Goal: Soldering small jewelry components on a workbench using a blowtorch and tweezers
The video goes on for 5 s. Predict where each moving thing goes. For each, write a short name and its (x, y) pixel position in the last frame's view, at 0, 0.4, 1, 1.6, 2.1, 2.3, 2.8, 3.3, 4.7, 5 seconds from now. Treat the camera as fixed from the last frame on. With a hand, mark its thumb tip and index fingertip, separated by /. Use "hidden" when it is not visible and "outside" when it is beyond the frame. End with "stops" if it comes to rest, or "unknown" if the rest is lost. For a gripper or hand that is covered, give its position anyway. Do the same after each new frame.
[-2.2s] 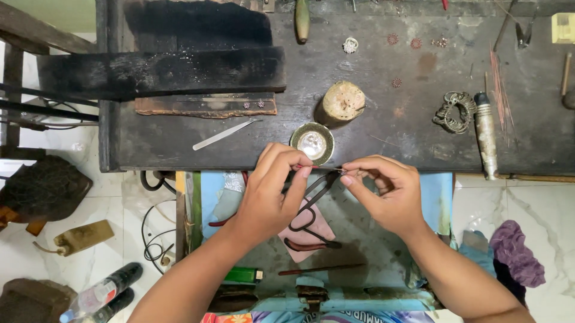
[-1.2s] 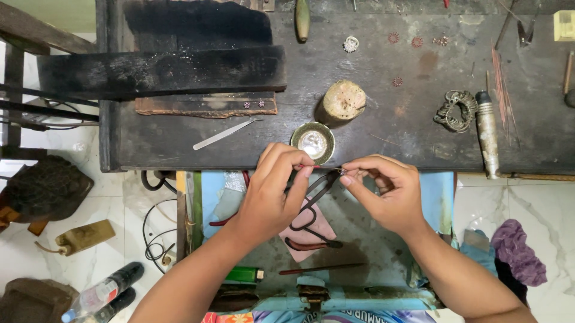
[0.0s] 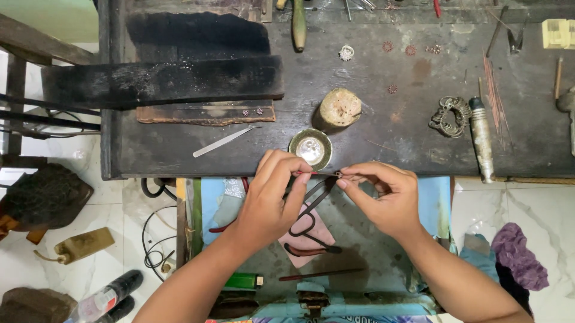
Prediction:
thin red-handled flux brush: (316, 173) (316, 173) (315, 173) (317, 174) (317, 174) (316, 173) (297, 162) (296, 149) stops
left hand: (306, 173)/(309, 170) (306, 173)/(310, 170) (304, 172)/(308, 169) (304, 172)/(310, 170) (306, 173)/(310, 170) (304, 172)/(309, 170) (289, 164)/(293, 161) (315, 188)/(310, 180) (233, 79)/(227, 69) (233, 78)/(228, 74)
right hand: (342, 180)/(346, 172) (342, 180)/(346, 174) (343, 180)/(347, 174) (341, 182)/(345, 176) (342, 183)/(346, 177) (342, 182)/(345, 176) (342, 181)/(346, 176) (346, 190)/(348, 189) (331, 202)/(341, 177) (330, 201)/(340, 177)

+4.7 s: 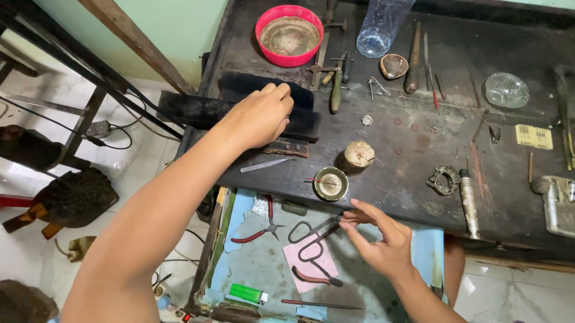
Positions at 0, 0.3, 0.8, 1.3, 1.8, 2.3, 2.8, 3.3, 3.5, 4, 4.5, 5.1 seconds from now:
metal blowtorch with black hose: hidden hidden hidden hidden hidden hidden hidden hidden hidden (177, 103) (73, 213) (252, 199)
light blue workbench drawer: (323, 262) (323, 262) (323, 262) (323, 262) (323, 262) (323, 262) (323, 262) (324, 261) (326, 256) (324, 228) (332, 233) (332, 233)
left hand: (285, 121)/(282, 114) (284, 121)/(282, 118) (286, 120)/(281, 120) (286, 125)/(282, 118) (286, 123)/(283, 118) (283, 123)/(281, 120) (283, 122)/(279, 118) (145, 148)/(137, 147) (88, 144)/(86, 143) (175, 132)/(174, 121) (107, 244)/(111, 236) (225, 232)/(237, 218)
right hand: (342, 223)/(354, 202) (342, 223)/(353, 202) (340, 224)/(351, 202) (340, 225)/(350, 201) (339, 227)/(348, 202) (335, 229)/(344, 205) (333, 231)/(342, 206) (282, 322)/(277, 311) (283, 315)/(279, 304) (304, 256)/(308, 233) (198, 307)/(191, 252) (261, 255)/(243, 257)

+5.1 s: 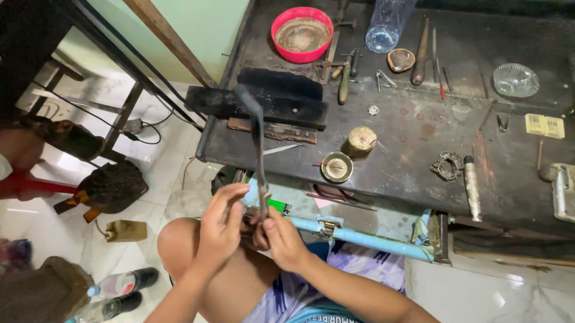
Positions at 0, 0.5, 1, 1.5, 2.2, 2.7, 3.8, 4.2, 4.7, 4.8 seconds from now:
metal blowtorch with black hose: (261, 175) (363, 191) (331, 190) (323, 194) (293, 181) (279, 175) (267, 167) (267, 166) (273, 166) (271, 161)
green lighter: (278, 205) (280, 205) (294, 162) (306, 151) (260, 192) stops
left hand: (238, 201)/(248, 191) (275, 206)/(274, 202) (305, 151)/(306, 152) (311, 128)/(319, 148) (291, 214)/(286, 198) (269, 208)/(267, 187) (259, 199)/(257, 178) (258, 200)/(257, 179) (264, 200)/(264, 180) (263, 194)/(261, 174)
right hand: (268, 221)/(253, 225) (333, 233)/(327, 221) (316, 243)/(336, 206) (309, 245)/(332, 205) (289, 230)/(300, 189) (262, 266)/(267, 260) (259, 274)/(264, 242) (258, 275)/(261, 246) (365, 206)/(370, 193) (383, 194)/(389, 183)

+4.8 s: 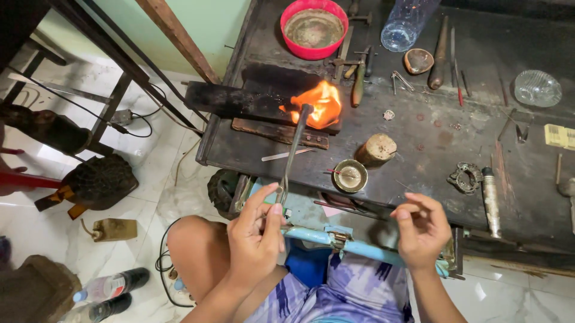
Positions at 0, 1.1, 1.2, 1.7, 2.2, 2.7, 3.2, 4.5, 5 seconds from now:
metal blowtorch with black hose: (287, 172) (272, 167) (274, 169) (272, 162) (282, 161) (279, 172) (287, 163) (277, 160) (291, 181)
left hand: (277, 209)/(276, 187) (264, 204)/(262, 183) (266, 208)/(265, 187) (262, 200)/(262, 177) (273, 195)/(273, 175) (268, 213)/(269, 190) (274, 200)/(277, 178) (266, 198)/(268, 176) (278, 217)/(281, 197)

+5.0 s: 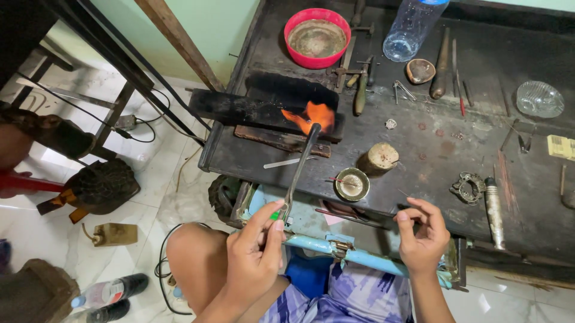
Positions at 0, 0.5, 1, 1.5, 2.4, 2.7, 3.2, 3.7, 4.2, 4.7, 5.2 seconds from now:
metal blowtorch with black hose: (292, 188) (276, 175) (284, 170) (283, 183) (274, 169) (278, 181) (303, 190) (261, 166) (283, 184) (274, 168) (258, 173)
left hand: (278, 225)/(282, 204) (264, 215)/(265, 192) (272, 207)/(274, 184) (270, 225)/(271, 204) (262, 208)/(262, 185) (267, 223)/(266, 200) (288, 226)/(293, 208) (253, 203)/(250, 183) (272, 225)/(272, 206) (264, 203)/(263, 182) (251, 211)/(247, 191)

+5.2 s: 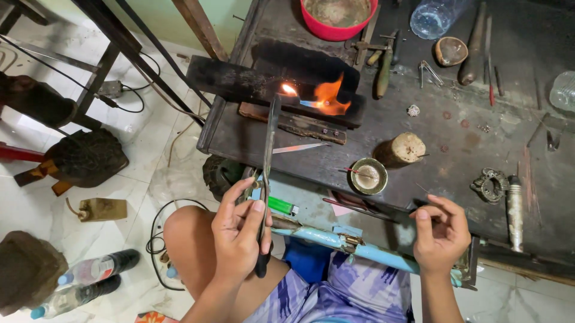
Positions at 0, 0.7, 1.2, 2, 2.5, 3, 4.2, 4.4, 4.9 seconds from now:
metal blowtorch with black hose: (268, 161) (271, 160) (274, 159) (280, 158) (337, 176) (335, 174) (19, 161) outside (199, 43)
left hand: (259, 205)/(254, 182) (263, 202)/(259, 178) (265, 199)/(261, 178) (271, 198)/(267, 175) (315, 217)/(330, 200) (312, 215)/(329, 199) (53, 189)/outside (9, 118)/outside (180, 64)/(185, 57)
right hand: (424, 209)/(432, 199) (423, 209)/(433, 202) (424, 209)/(433, 202) (425, 211)/(434, 202) (429, 212)/(436, 203) (428, 212)/(435, 203) (422, 211)/(429, 198) (423, 212)/(430, 200) (370, 251)/(372, 235)

